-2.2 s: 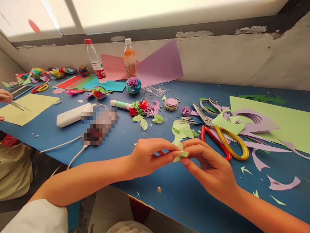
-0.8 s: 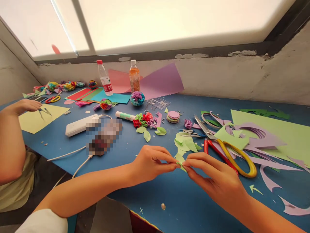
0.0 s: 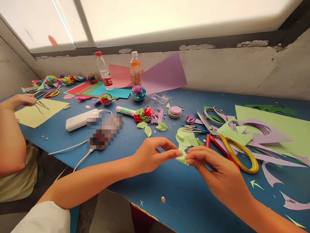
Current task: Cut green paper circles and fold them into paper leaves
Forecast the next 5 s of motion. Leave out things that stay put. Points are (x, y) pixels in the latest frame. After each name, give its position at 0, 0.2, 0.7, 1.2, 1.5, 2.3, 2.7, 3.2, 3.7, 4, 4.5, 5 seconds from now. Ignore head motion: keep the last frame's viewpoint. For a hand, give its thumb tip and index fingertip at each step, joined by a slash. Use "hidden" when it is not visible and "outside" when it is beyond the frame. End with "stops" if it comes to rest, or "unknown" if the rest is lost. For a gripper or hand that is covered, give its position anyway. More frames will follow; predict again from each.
light green paper leaf: (182, 157) (181, 158) (172, 173) (171, 171) (171, 172) (173, 171) (172, 169) (180, 157) (178, 159) (178, 159) (178, 160) (180, 155)
left hand: (183, 156)/(177, 153) (181, 155)/(177, 150) (172, 176)/(173, 170) (167, 166)/(171, 166) (166, 166)/(170, 168) (166, 168)/(168, 172) (172, 164)/(172, 164) (176, 156)/(179, 158) (176, 158)/(179, 159) (176, 158)/(177, 162) (176, 160)/(177, 163) (177, 157)/(180, 156)
right hand: (190, 156)/(188, 163) (187, 156)/(186, 160) (174, 166)/(172, 169) (177, 165)/(171, 166) (177, 165)/(173, 167) (183, 166)/(180, 171) (180, 163)/(178, 165) (178, 157)/(179, 157) (183, 160)/(181, 161) (183, 161)/(180, 163) (183, 161)/(180, 163) (181, 155)/(179, 153)

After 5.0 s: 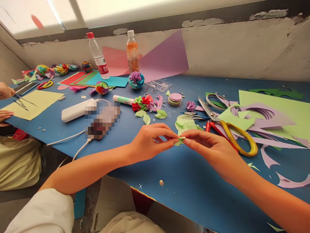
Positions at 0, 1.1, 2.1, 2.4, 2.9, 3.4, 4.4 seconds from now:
light green paper leaf: (180, 140) (180, 143) (178, 145) (179, 147) (179, 148) (177, 149) hidden
left hand: (177, 142)/(180, 141) (176, 143)/(184, 143) (178, 146)/(179, 146) (175, 145)/(181, 144) (179, 149)/(179, 148) (178, 151)/(177, 150) (182, 158)/(174, 151)
right hand: (181, 139)/(179, 138) (186, 142)/(182, 144) (185, 143)/(180, 144) (184, 143)/(181, 144) (182, 146)/(181, 150) (182, 146)/(181, 153) (182, 146)/(178, 156)

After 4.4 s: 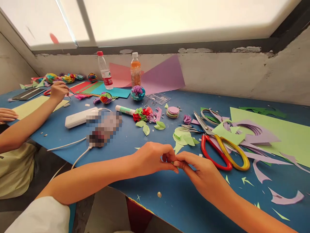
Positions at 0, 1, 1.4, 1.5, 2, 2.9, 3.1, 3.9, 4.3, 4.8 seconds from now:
light green paper leaf: hidden (175, 154) (170, 174) (167, 175) (166, 172) (167, 172) (167, 171) (171, 163) (178, 153) (176, 153)
left hand: (179, 169)/(171, 161) (177, 156)/(172, 148) (169, 168)/(165, 169) (167, 169)/(163, 169) (163, 165)/(160, 168) (163, 165)/(162, 167) (167, 165)/(163, 165) (171, 158)/(171, 161) (175, 154)/(175, 153) (176, 156)/(178, 156)
right hand: (179, 157)/(175, 167) (182, 156)/(177, 156) (169, 164)/(168, 167) (167, 167)/(165, 170) (171, 167)/(167, 169) (171, 164)/(167, 166) (173, 163)/(170, 165) (178, 161)/(172, 160) (180, 153)/(178, 157) (182, 155)/(179, 156)

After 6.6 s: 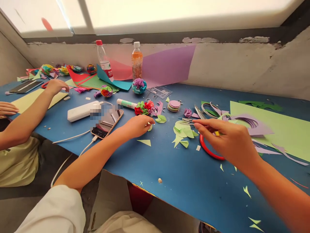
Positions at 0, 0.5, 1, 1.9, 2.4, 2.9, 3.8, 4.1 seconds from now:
light green paper leaf: (150, 127) (153, 133) (169, 159) (164, 153) (165, 153) (167, 154) (174, 149) (175, 149)
left hand: (149, 125)/(154, 124) (150, 127)/(155, 122) (168, 150)/(171, 143) (164, 149)/(163, 152) (162, 152)/(156, 153) (164, 152)/(163, 152) (174, 147)/(173, 149) (173, 147)/(172, 151)

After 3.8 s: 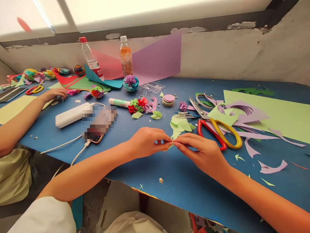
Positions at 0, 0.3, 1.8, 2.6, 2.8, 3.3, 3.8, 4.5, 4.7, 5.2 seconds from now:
light green paper leaf: (170, 145) (171, 146) (175, 143) (174, 141) (173, 144) (165, 161) (164, 160) (166, 159) (165, 159) (169, 156)
left hand: (171, 143)/(171, 145) (171, 143)/(170, 147) (173, 143)/(175, 143) (175, 136)/(168, 136) (170, 143)/(169, 135) (167, 154)/(165, 150) (163, 155)/(164, 157) (162, 156)/(160, 159) (163, 157)/(161, 157) (172, 152)/(169, 153)
right hand: (177, 142)/(173, 145) (178, 142)/(174, 145) (180, 144)/(177, 145) (178, 141)/(176, 144) (176, 142)/(175, 144) (170, 152)/(167, 154) (170, 153)/(165, 156) (177, 153)/(173, 158) (173, 152)/(169, 152) (176, 151)/(172, 150)

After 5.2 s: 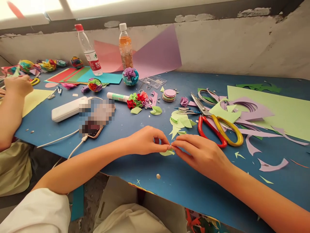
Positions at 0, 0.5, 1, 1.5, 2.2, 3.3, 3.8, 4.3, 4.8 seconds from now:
light green paper leaf: (168, 152) (173, 147) (175, 143) (177, 144) (175, 148) (177, 141) (173, 147) (165, 154) (165, 154)
left hand: (171, 148)/(168, 149) (172, 144)/(171, 147) (174, 146)/(176, 142) (174, 146)/(175, 145) (174, 150)/(170, 150) (175, 147)/(176, 137) (175, 145)/(170, 144) (164, 148)/(163, 150) (163, 149)/(158, 152)
right hand: (175, 147)/(172, 147) (176, 142)/(176, 147) (181, 141)/(177, 143) (183, 142)/(179, 143) (183, 145)/(176, 147) (177, 144)/(174, 145) (180, 142)/(177, 146) (171, 148)/(167, 150) (171, 149)/(168, 152)

